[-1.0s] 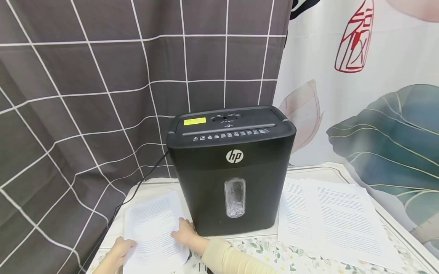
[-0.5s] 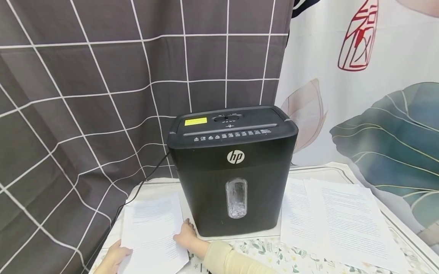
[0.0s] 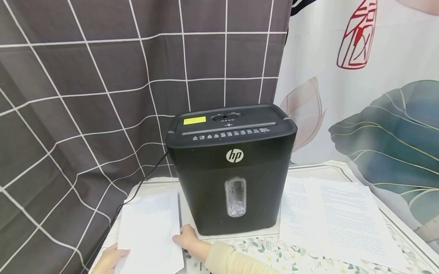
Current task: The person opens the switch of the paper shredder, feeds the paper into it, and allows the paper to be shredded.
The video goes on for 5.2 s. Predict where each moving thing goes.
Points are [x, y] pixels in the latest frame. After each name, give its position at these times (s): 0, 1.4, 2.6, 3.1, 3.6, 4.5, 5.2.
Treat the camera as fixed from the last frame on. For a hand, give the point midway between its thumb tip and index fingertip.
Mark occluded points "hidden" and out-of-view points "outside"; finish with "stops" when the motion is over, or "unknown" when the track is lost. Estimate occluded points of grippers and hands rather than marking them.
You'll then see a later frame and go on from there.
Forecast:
printed paper sheet: [150, 233] [136, 225] [117, 201] [102, 188] [110, 125] [206, 83] [225, 95]
left hand: [127, 252] [101, 230] [77, 217] unknown
right hand: [177, 238] [166, 223] [168, 189] [168, 184] [183, 144] [254, 90] [268, 98]

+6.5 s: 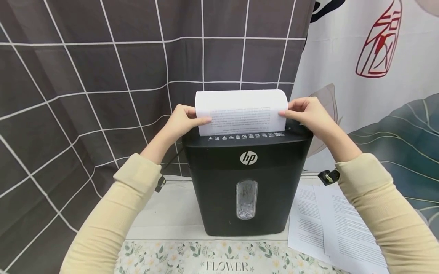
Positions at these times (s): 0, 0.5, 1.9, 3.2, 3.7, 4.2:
printed paper sheet: [241, 109] [239, 92] [241, 110] [242, 128] hidden hidden
left hand: [212, 119] [212, 115] [211, 113] [212, 114] [207, 113] [192, 126]
right hand: [283, 114] [281, 112] [280, 111] [279, 110] [284, 110] [302, 115]

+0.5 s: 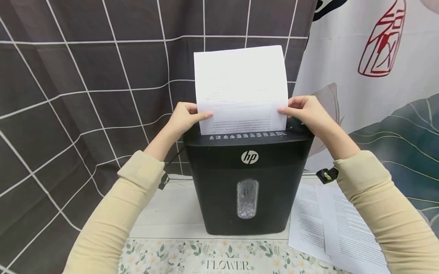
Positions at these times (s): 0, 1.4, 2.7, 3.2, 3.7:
printed paper sheet: [241, 91] [243, 109] [243, 127] hidden hidden
left hand: [213, 114] [212, 112] [213, 113] [208, 113] [194, 125]
right hand: [282, 111] [282, 110] [281, 110] [286, 109] [303, 114]

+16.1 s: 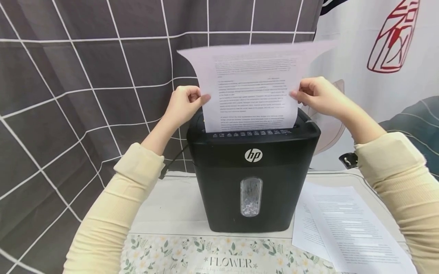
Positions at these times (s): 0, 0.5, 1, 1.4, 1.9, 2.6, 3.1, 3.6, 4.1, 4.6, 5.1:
printed paper sheet: [252, 84] [252, 80] [254, 99] [255, 81] [255, 90] [255, 102] [254, 110] [254, 117] [254, 124] hidden hidden
left hand: [208, 100] [209, 101] [214, 103] [218, 104] [218, 109] [220, 111] [218, 113] [218, 116] [222, 117] [219, 116] [213, 118]
right hand: [298, 96] [299, 96] [295, 92] [294, 94] [295, 93] [294, 97] [294, 103] [295, 110] [295, 108] [294, 110] [301, 109]

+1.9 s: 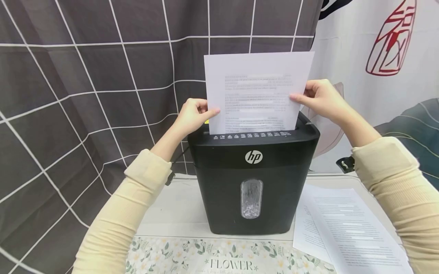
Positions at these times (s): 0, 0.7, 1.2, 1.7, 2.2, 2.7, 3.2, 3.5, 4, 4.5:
printed paper sheet: [255, 93] [255, 104] [255, 112] [255, 119] [255, 126] hidden hidden hidden hidden hidden
left hand: [220, 111] [221, 113] [220, 115] [219, 118] [223, 119] [221, 118] [214, 120] [211, 123] [211, 156] [270, 209]
right hand: [295, 96] [294, 100] [294, 105] [295, 112] [295, 110] [294, 112] [301, 111] [310, 109] [333, 128] [348, 155]

